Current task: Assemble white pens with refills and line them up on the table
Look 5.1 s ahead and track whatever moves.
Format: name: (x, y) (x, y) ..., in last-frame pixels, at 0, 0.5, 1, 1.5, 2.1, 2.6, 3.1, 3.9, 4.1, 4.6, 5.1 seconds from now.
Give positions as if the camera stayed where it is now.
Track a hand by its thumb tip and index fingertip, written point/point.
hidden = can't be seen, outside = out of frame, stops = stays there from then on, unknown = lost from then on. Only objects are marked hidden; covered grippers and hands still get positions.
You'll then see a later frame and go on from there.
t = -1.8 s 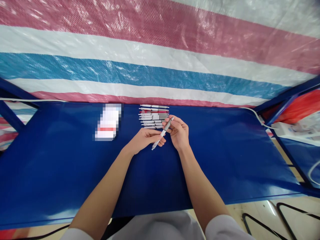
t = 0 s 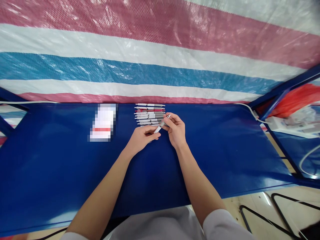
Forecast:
white pen barrel: (155, 132) (154, 137) (156, 136) (156, 131) (156, 131) (154, 140) (153, 142) (152, 138) (149, 135) (146, 136) (143, 138)
grey pen top with clicker: (165, 122) (164, 121) (165, 122) (164, 121) (164, 121) (165, 122) (166, 119) (171, 122) (171, 128) hidden hidden
black pen refill: hidden hidden hidden hidden hidden hidden hidden (154, 122) (151, 118) (146, 120) (145, 122)
left hand: (161, 135)/(161, 131) (160, 134)/(162, 133) (160, 133)/(162, 133) (159, 131)/(159, 127) (160, 133)/(159, 128) (161, 134)/(163, 133) (160, 135)/(163, 131) (154, 130)/(157, 125) (152, 127)/(154, 121) (148, 129)/(150, 123) (145, 131)/(148, 124)
right hand: (164, 118)/(167, 114) (166, 118)/(167, 114) (166, 119)/(168, 114) (165, 119)/(168, 114) (165, 118)/(167, 113) (166, 118)/(167, 113) (169, 116)/(169, 110) (171, 119)/(172, 113) (167, 127)/(162, 123) (162, 129)/(157, 131) (160, 128)/(156, 130)

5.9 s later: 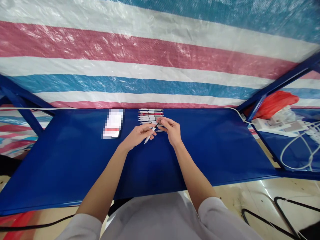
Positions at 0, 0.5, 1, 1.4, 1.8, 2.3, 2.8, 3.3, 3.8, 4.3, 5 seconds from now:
black pen refill: (157, 125) (158, 126) (159, 126) (171, 123) (165, 131) stops
left hand: (154, 131)/(157, 126) (157, 132)/(158, 127) (159, 136)/(160, 134) (151, 132)/(152, 130) (147, 129)/(147, 126) (148, 131)/(148, 127) (148, 131)/(148, 128) (148, 131)/(147, 128) (152, 134)/(153, 133) (154, 136)/(156, 134) (148, 130)/(148, 126)
right hand: (162, 121)/(160, 118) (161, 122)/(160, 121) (161, 121)/(161, 118) (174, 116)/(172, 112) (168, 124)/(167, 122) stops

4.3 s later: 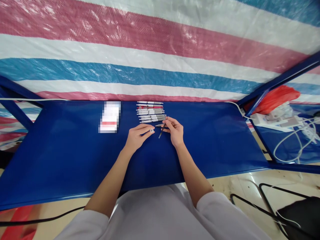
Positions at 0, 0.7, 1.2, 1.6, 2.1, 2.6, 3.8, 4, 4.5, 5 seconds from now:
white pen barrel: (150, 131) (146, 128) (146, 128) (146, 128) (146, 128) (145, 126) (146, 128) (146, 128) (148, 131) (151, 130)
black pen refill: (162, 129) (163, 128) (164, 126) (165, 124) (163, 124) (164, 127) (160, 128) (160, 129) (163, 119) (162, 120)
left hand: (154, 131)/(156, 129) (147, 125)/(147, 121) (148, 125)/(147, 121) (147, 125)/(147, 121) (146, 125)/(147, 121) (146, 123)/(146, 119) (147, 125)/(147, 119) (149, 126)/(148, 121) (154, 131)/(154, 126) (156, 131)/(157, 127)
right hand: (166, 121)/(166, 118) (167, 120)/(166, 118) (169, 120)/(168, 118) (169, 121)/(167, 119) (165, 123)/(163, 123) (169, 119)/(168, 116) (163, 121)/(163, 119) (163, 121)/(163, 119) (169, 110)/(169, 108) (170, 111)/(172, 109)

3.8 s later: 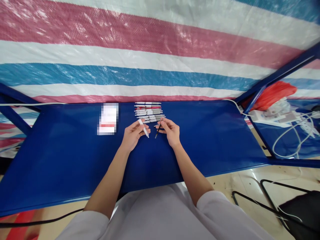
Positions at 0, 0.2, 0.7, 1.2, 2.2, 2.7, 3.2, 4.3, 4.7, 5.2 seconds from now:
white pen barrel: (144, 129) (144, 129) (146, 132) (149, 131) (151, 128) (151, 128) (144, 133) stops
black pen refill: (158, 129) (158, 129) (161, 119) (159, 120) (155, 123) (155, 123) (149, 121) (146, 118) (145, 118) (147, 120)
left hand: (144, 125)/(145, 120) (147, 127)/(146, 121) (152, 132)/(152, 127) (154, 132)/(156, 127) (154, 130)/(156, 126) (154, 130)/(156, 127) (149, 130)/(149, 130) (148, 127)/(148, 123) stops
right hand: (161, 121)/(161, 119) (161, 121)/(161, 119) (166, 111)/(167, 108) (167, 111)/(169, 110) (158, 119)/(158, 117) (156, 120)/(158, 118) (159, 122)/(158, 117) (159, 126)/(153, 127) (158, 125)/(151, 121) (160, 120)/(162, 114)

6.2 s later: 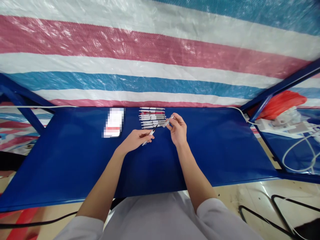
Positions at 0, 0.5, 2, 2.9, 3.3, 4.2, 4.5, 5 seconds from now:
white pen barrel: (149, 137) (152, 136) (154, 138) (155, 137) (155, 139) (154, 138) (157, 133) (155, 140)
grey pen top with clicker: (168, 121) (168, 120) (165, 127) stops
left hand: (153, 136)/(155, 135) (154, 139)/(157, 135) (160, 137)/(160, 139) (161, 135)/(162, 136) (159, 135)/(162, 137) (159, 135)/(160, 138) (160, 134)/(160, 135) (160, 136)/(162, 138)
right hand: (170, 119)/(173, 114) (172, 117)/(175, 113) (164, 123)/(167, 124) (164, 123)/(169, 125) (165, 124)/(165, 120) (164, 124)/(163, 121) (164, 123)/(168, 125) (166, 124)/(165, 121)

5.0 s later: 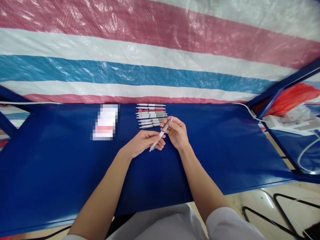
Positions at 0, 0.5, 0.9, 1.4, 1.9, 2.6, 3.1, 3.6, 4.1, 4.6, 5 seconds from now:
white pen barrel: (157, 141) (159, 134) (156, 142) (157, 139) (157, 142) (156, 138) (157, 142) (157, 141) (157, 138) (160, 134) (157, 140)
left hand: (162, 137)/(165, 140) (164, 136)/(164, 132) (161, 136)/(163, 137) (163, 136)/(163, 134) (162, 136)/(165, 136) (162, 135)/(164, 135) (163, 138)/(164, 140) (163, 137)/(165, 140) (162, 136)/(164, 138) (162, 134)/(163, 137) (164, 136)/(165, 140)
right hand: (169, 122)/(167, 119) (169, 120)/(173, 122) (167, 122)/(167, 119) (167, 121)/(172, 124) (170, 121)/(168, 117) (168, 120)/(170, 120) (170, 121)/(169, 119) (170, 122)/(168, 118) (169, 121)/(169, 119) (170, 120)/(169, 118) (171, 121)/(171, 122)

